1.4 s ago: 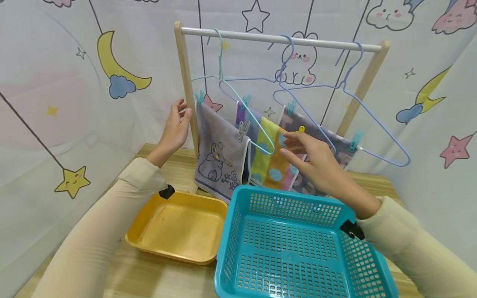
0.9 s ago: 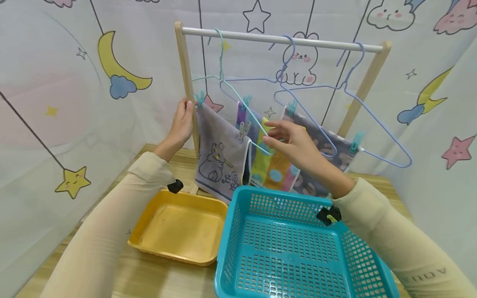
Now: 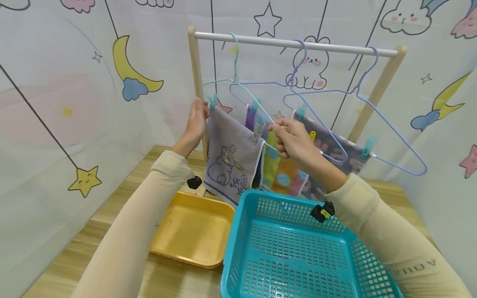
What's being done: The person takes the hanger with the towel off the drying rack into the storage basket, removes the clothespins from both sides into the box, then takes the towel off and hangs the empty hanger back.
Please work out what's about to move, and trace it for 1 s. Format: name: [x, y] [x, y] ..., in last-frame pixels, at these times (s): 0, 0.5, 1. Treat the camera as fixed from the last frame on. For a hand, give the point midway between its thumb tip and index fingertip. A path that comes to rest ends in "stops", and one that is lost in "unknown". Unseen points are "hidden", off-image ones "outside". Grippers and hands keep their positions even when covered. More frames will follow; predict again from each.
mint green wire hanger: [236, 83] [253, 61] [270, 44]
gray bunny towel: [232, 157] [243, 141] [256, 137]
teal clothespin: [213, 103] [221, 82] [226, 73]
gray clothespin: [258, 132] [273, 117] [295, 109]
right hand: [265, 127] [284, 113] [313, 100]

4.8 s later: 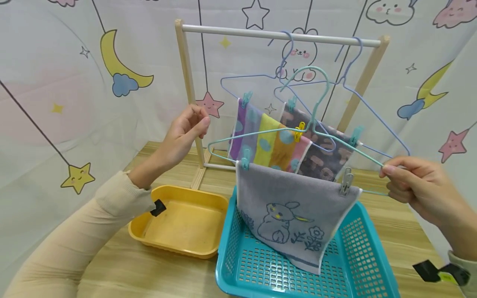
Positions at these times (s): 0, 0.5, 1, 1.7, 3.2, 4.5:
mint green wire hanger: [310, 132] [309, 144] [310, 150] [299, 158] [295, 163] [297, 163]
gray bunny towel: [292, 212] [290, 219] [289, 221] [285, 223] stops
teal clothespin: [245, 160] [246, 169] [246, 175] [241, 182] [242, 191] [204, 182]
gray clothespin: [346, 180] [343, 192] [340, 199] [330, 205] stops
left hand: [205, 123] [215, 145] [228, 171] [235, 179] [240, 186] [207, 185]
right hand: [377, 173] [371, 186] [368, 192] [355, 195] [350, 196] [352, 199]

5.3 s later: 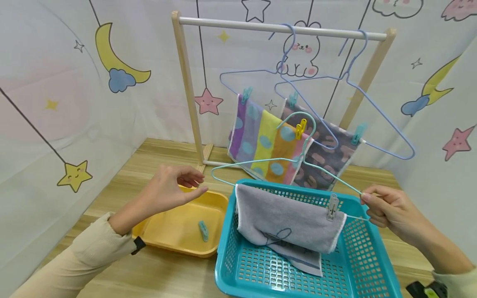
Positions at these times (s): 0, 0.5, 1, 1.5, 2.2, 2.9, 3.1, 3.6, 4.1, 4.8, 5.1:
gray bunny towel: [288, 225] [287, 224] [288, 224] [290, 227] [291, 231] [296, 234] [296, 234] [296, 236] [294, 233] [293, 230] [292, 229]
gray clothespin: [332, 208] [332, 207] [332, 206] [334, 207] [333, 206] [334, 205] [334, 205] [333, 202] [327, 201] [317, 199] [308, 196]
left hand: [203, 184] [216, 184] [248, 188] [278, 190] [314, 200] [333, 198] [334, 200] [332, 204] [329, 205] [316, 204] [308, 200]

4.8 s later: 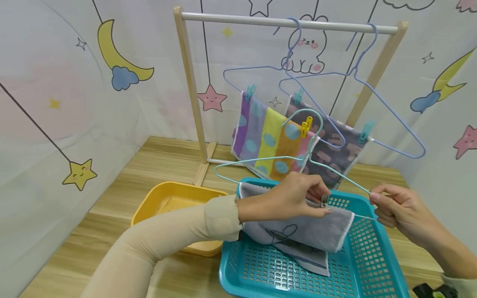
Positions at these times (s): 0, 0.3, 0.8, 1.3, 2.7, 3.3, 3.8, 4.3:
gray clothespin: [324, 201] [315, 198] [288, 189] [252, 179] [220, 224] stops
left hand: [322, 204] [314, 201] [285, 192] [252, 181] [211, 175] [226, 177] [243, 178] [263, 187]

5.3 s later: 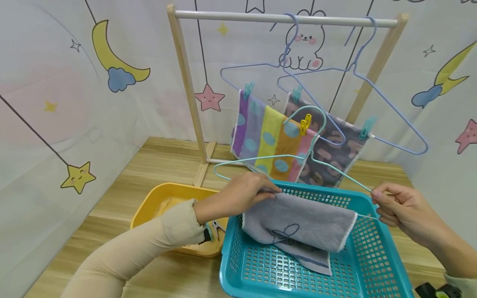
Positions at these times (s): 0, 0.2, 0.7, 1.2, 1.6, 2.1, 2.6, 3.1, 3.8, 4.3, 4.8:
mint green wire hanger: [309, 158] [311, 157] [314, 154] [312, 153] [311, 154] [310, 156] [314, 157] [318, 150] [321, 139] stops
gray bunny towel: [296, 223] [297, 223] [297, 224] [301, 220] [299, 217] [298, 206] [295, 216] [294, 222] [287, 224] [283, 246] [283, 246]
left hand: [273, 193] [274, 193] [276, 191] [281, 188] [286, 179] [294, 170] [302, 166] [304, 170] [298, 178] [286, 168] [260, 145]
right hand: [368, 199] [368, 199] [370, 198] [366, 196] [365, 196] [365, 196] [367, 195] [372, 193] [374, 187] stops

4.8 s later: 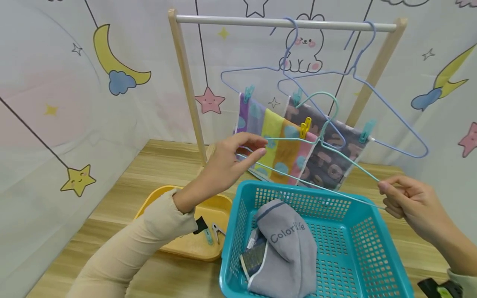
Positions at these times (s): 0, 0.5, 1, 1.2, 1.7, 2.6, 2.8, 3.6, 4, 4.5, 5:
mint green wire hanger: [318, 142] [313, 144] [309, 146] [306, 145] [304, 137] [293, 108] [290, 91] [245, 50] [228, 58] [224, 71] [221, 72]
left hand: [261, 148] [221, 113] [188, 93] [178, 89] [180, 85] [189, 88] stops
right hand: [372, 190] [369, 189] [366, 189] [364, 186] [364, 179] [357, 157] [347, 144] [289, 103] [268, 105] [260, 115] [260, 118]

